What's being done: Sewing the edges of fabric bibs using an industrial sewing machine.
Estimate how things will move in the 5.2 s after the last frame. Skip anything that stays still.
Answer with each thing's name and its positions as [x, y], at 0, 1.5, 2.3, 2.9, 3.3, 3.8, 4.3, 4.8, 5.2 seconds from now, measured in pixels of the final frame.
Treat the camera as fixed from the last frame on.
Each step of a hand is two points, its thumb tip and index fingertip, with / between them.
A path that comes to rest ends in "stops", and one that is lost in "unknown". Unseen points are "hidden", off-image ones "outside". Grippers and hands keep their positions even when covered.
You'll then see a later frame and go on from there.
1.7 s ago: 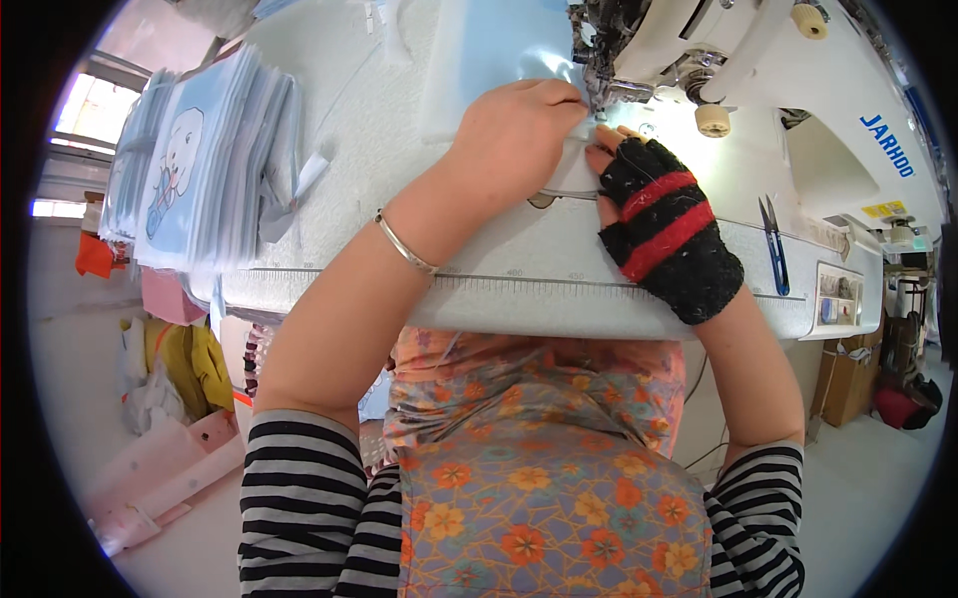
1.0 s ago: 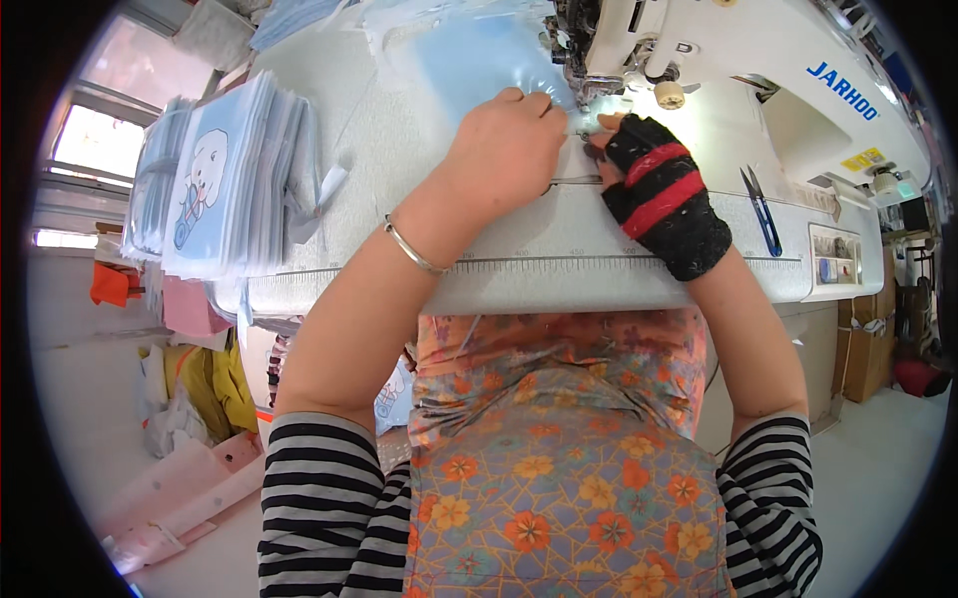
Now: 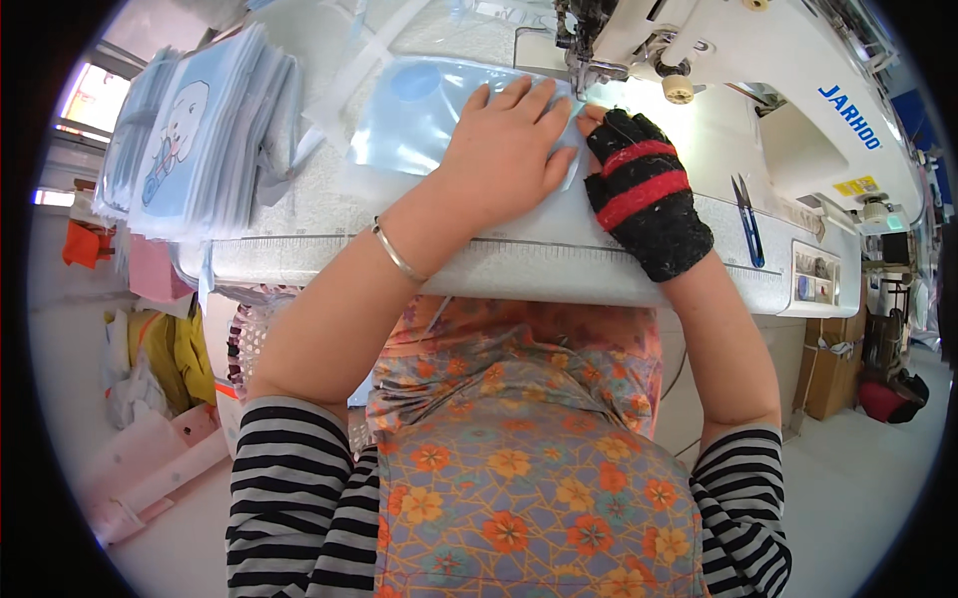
light blue fabric panel with clear plastic layer and small corner print: [467, 127] [473, 120] [469, 94] [498, 149] [514, 138] [516, 94] [511, 42] [515, 38] [463, 109]
left hand: [563, 150]/[563, 103] [536, 157]/[562, 133] [540, 133]/[562, 108] [559, 165]/[558, 128] [567, 188]/[572, 143] [552, 178]/[567, 154] [544, 128]/[560, 109] [543, 119]/[563, 99] [543, 148]/[554, 125]
right hand: [600, 166]/[580, 126] [598, 174]/[581, 151] [594, 166]/[577, 128] [601, 162]/[584, 129] [608, 165]/[589, 142] [602, 179]/[586, 150] [592, 178]/[581, 135] unknown

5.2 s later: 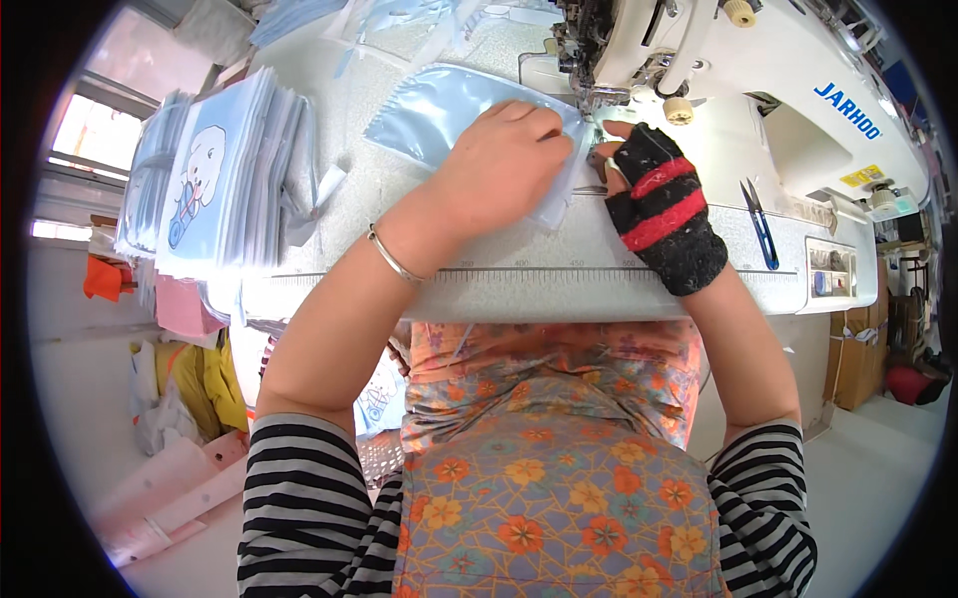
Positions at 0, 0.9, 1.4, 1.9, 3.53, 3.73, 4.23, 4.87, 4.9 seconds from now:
light blue fabric panel with clear plastic layer and small corner print: [476, 138] [488, 167] [491, 165] [492, 158] [465, 78] [467, 78] [463, 79] [451, 80] [453, 77]
left hand: [556, 171]/[565, 147] [562, 181]/[560, 123] [568, 192]/[577, 144] [567, 185]/[579, 145] [533, 125]/[544, 102] [527, 122]/[535, 88] [520, 120]/[524, 81] stops
right hand: [613, 176]/[597, 156] [617, 183]/[589, 147] [616, 188]/[591, 151] [615, 185]/[592, 150] [658, 218]/[653, 180] [783, 227]/[785, 206] [814, 241]/[813, 225] [793, 236]/[800, 226] [804, 243]/[811, 234]

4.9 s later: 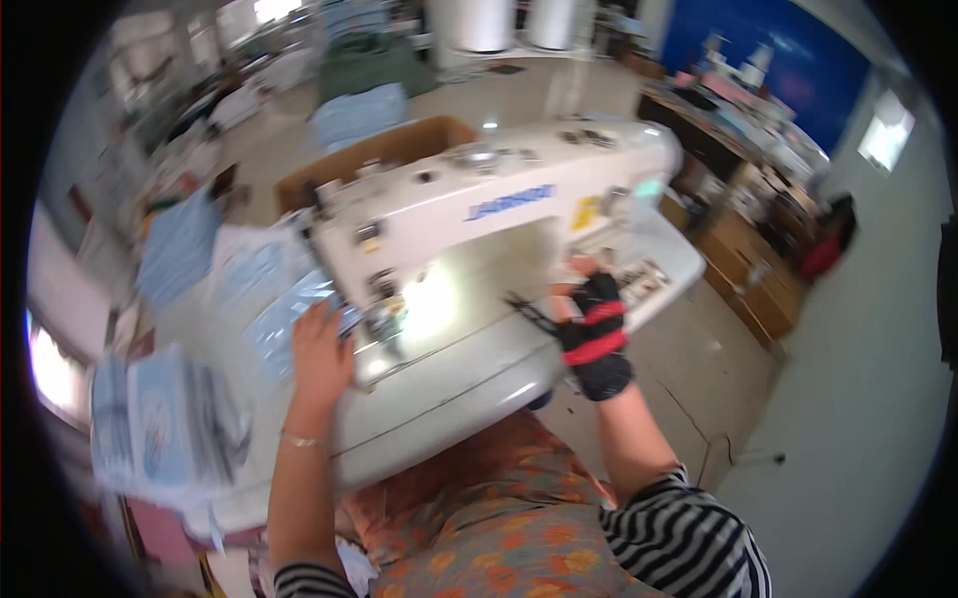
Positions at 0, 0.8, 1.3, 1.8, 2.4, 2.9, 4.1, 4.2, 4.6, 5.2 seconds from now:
light blue fabric panel with clear plastic layer and small corner print: [296, 324] [297, 330] [304, 322] [304, 318] [223, 277] [312, 468] outside stops
left hand: [353, 336]/[344, 308] [343, 335]/[332, 308] [346, 337]/[336, 307] [330, 338]/[326, 309] [205, 305]/[215, 289] [279, 507]/[277, 484] [191, 419]/[175, 412] [193, 417]/[180, 415] [181, 424]/[178, 424] [180, 423]/[176, 418]
right hand: [563, 303]/[565, 293] [540, 187]/[543, 123] [455, 362]/[431, 337] [455, 385]/[447, 374] [446, 391]/[442, 379] [469, 364]/[465, 360] [480, 364]/[471, 357] [476, 368]/[467, 363] [528, 302]/[513, 268] [470, 373]/[458, 367]

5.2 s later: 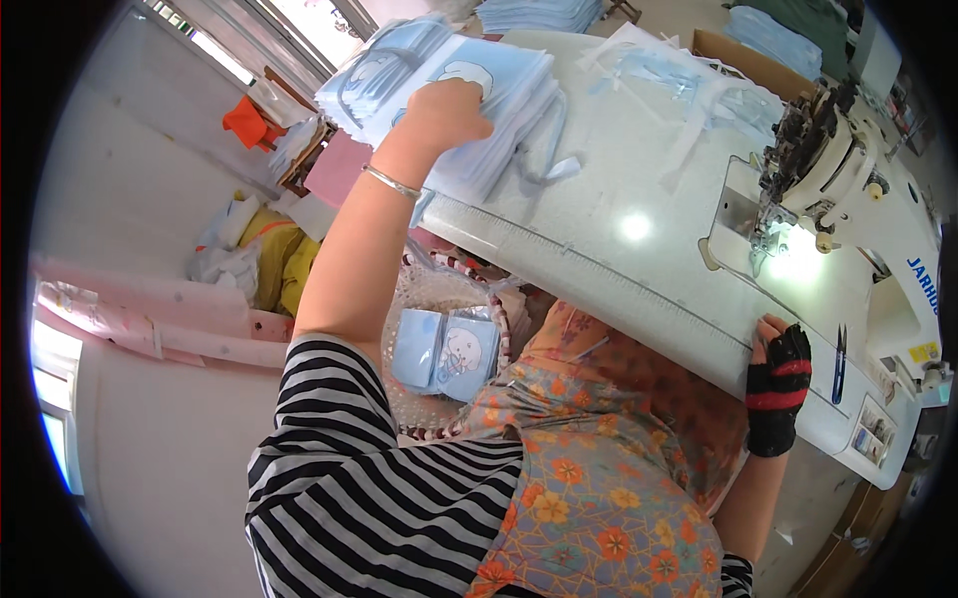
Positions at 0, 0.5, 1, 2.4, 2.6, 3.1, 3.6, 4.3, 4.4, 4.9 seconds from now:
light blue fabric panel with white cartoon puppy and clear plastic layer: [461, 90] [459, 91] [512, 116] [665, 299] [666, 303] [677, 295] [682, 281] [704, 240] [709, 229] [724, 175]
left hand: [477, 115]/[473, 108] [472, 91]/[463, 93] [545, 124]/[568, 101] [713, 270]/[722, 256] [717, 275]/[726, 261] [728, 283]/[749, 254] [732, 270]/[749, 243] [716, 299]/[740, 265] [719, 293]/[741, 266] [722, 253]/[742, 244]
right hand: [760, 342]/[761, 327] [759, 342]/[760, 326] [757, 343]/[758, 327] [719, 303]/[719, 294] [718, 306]/[717, 299] [762, 282]/[758, 258] [751, 304]/[746, 280] [743, 314]/[737, 282] [743, 312]/[736, 282] [753, 300]/[747, 259]

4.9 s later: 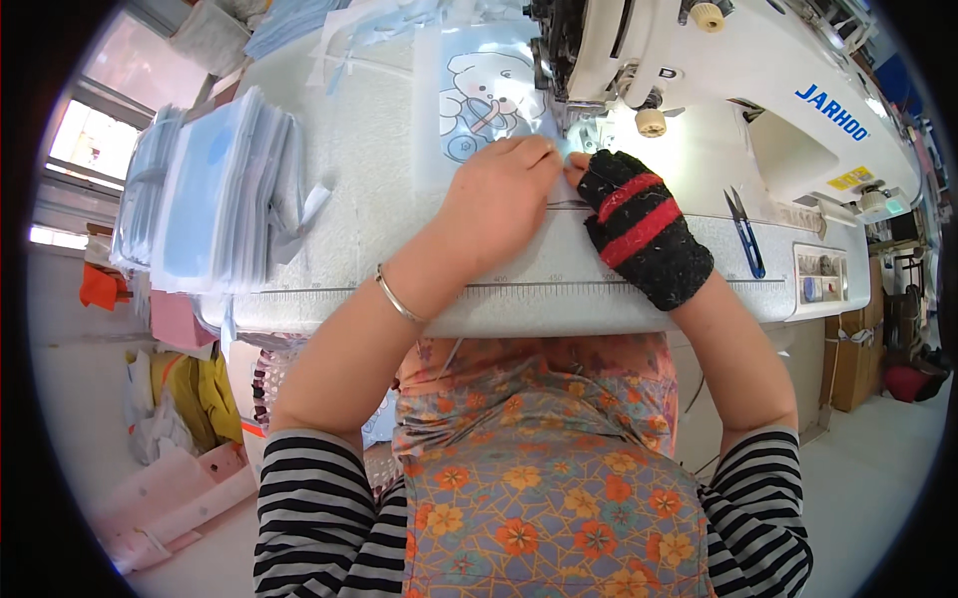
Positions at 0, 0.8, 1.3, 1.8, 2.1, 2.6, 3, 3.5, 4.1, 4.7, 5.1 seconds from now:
light blue fabric panel with white cartoon puppy and clear plastic layer: [494, 97] [495, 79] [467, 177] [461, 173] [463, 182] [458, 155] [462, 140] [464, 136] [474, 137] [464, 132] [456, 150]
left hand: [534, 184]/[554, 161] [543, 160]/[547, 131] [556, 196]/[538, 180] [544, 195]/[550, 142] [554, 198]/[551, 146] [540, 188]/[553, 164] [526, 173]/[551, 145] [525, 160]/[552, 135] [535, 164]/[565, 134] [524, 160]/[550, 134] [525, 174]/[546, 139]
right hand: [602, 212]/[571, 173] [624, 162]/[630, 129] [595, 188]/[574, 168] [593, 194]/[573, 161] [600, 211]/[572, 169] [602, 213]/[569, 170] [585, 205]/[571, 168] [625, 137]/[636, 124] [666, 50]/[674, 27] [581, 199]/[564, 170] [577, 197]/[564, 161]

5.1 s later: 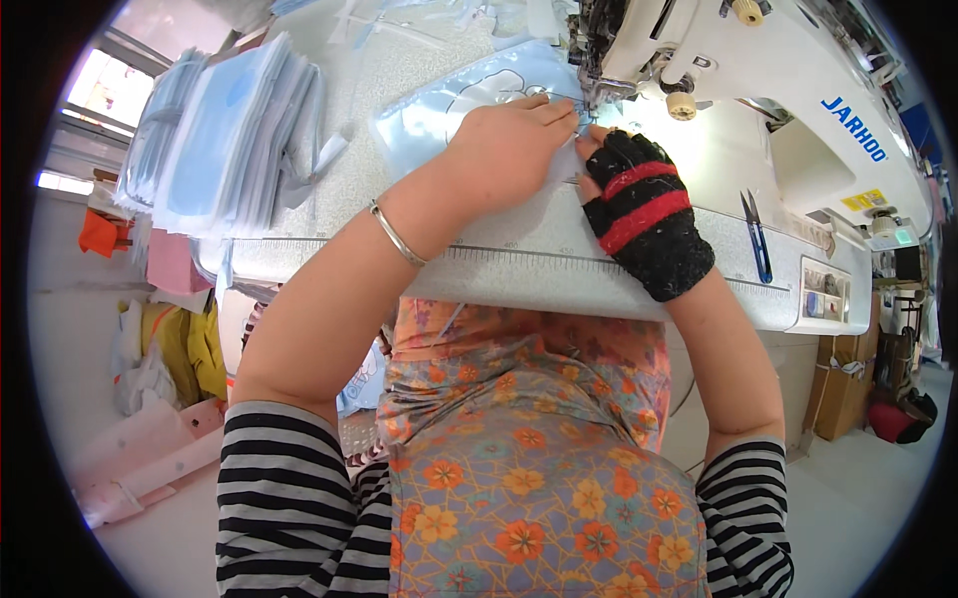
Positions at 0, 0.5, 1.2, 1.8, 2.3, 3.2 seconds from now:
light blue fabric panel with white cartoon puppy and clear plastic layer: [479, 117] [511, 160] [527, 107] [527, 50] [525, 54] [498, 156]
left hand: [546, 149]/[570, 118] [563, 181]/[573, 143] [562, 185]/[576, 153] [552, 134]/[572, 118] [545, 131]/[576, 114] [568, 208]/[583, 168]
right hand: [594, 178]/[586, 141] [603, 178]/[592, 150] [608, 190]/[594, 162] [597, 191]/[592, 150] [596, 192]/[591, 150] [617, 188]/[595, 163]

